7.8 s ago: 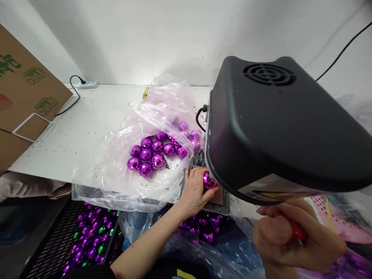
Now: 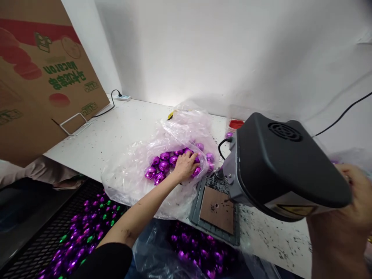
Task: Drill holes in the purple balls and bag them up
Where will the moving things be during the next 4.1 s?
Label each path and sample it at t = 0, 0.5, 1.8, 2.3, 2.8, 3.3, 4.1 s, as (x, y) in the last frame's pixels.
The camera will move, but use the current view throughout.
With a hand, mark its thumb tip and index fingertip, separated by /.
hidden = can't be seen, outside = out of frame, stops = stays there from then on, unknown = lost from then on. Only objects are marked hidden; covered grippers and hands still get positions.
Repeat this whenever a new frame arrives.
red drill press lever handle: hidden (349, 181) (353, 184) (355, 184) (334, 229) (315, 267) (292, 253)
shiny purple ball: (195, 159) (194, 179) (221, 203) stops
left hand: (198, 163)/(198, 154) (189, 172)/(194, 174) (226, 212)/(226, 199) (230, 212)/(228, 200) (230, 214)/(228, 199) (231, 213)/(229, 198) (227, 213)/(227, 198)

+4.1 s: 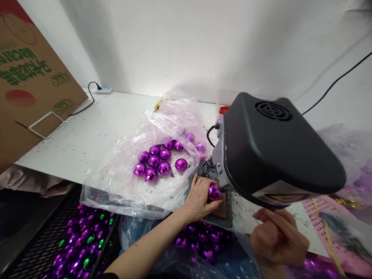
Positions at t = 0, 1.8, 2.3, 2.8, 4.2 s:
red drill press lever handle: (279, 233) hidden hidden hidden (335, 162)
shiny purple ball: (181, 165) (181, 165) (179, 162) (193, 184) (213, 192)
left hand: (219, 201)/(218, 186) (188, 201)/(194, 192) (178, 158)/(182, 156) (190, 177)/(196, 171) (218, 199)/(217, 186)

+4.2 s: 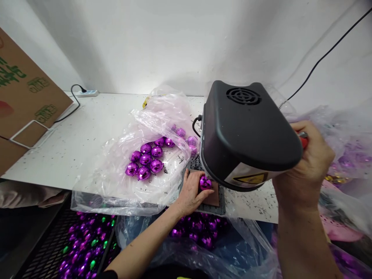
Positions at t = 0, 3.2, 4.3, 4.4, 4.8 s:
shiny purple ball: (156, 166) (157, 168) (190, 178) (194, 182) (204, 183)
left hand: (210, 189)/(208, 177) (159, 171)/(160, 161) (194, 181)/(193, 170) (200, 186)/(197, 173) (209, 189)/(207, 176)

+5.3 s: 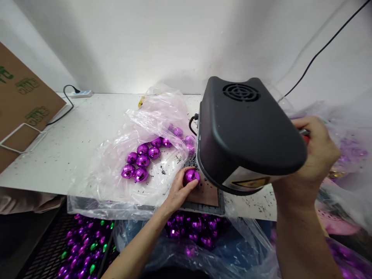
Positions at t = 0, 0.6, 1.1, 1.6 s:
red drill press lever handle: (305, 138) (301, 138) (311, 166) (280, 220)
shiny purple ball: (192, 177) (203, 183) stops
left hand: (198, 180)/(196, 169) (211, 189)/(207, 176) (213, 191)/(209, 177) (213, 191)/(210, 178)
right hand: (282, 126)/(278, 134) (277, 125)/(275, 132) (278, 149)/(280, 154) (257, 197)/(261, 207)

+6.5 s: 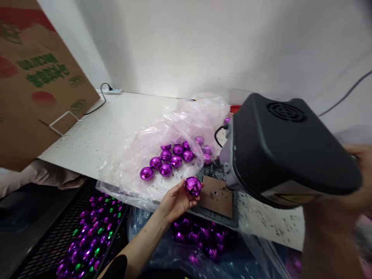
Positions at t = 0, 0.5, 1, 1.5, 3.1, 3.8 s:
red drill press lever handle: hidden (347, 164) (345, 161) (345, 162) (299, 240) (352, 225)
shiny purple ball: (192, 187) (201, 191) (212, 189) (220, 192) stops
left hand: (187, 179)/(197, 182) (197, 184)/(202, 180) (217, 193)/(215, 180) (225, 198)/(222, 184) stops
right hand: (313, 149)/(312, 151) (320, 150)/(317, 153) (320, 150)/(316, 152) (319, 148)/(317, 151) (276, 218)/(276, 219) (311, 196)/(302, 197)

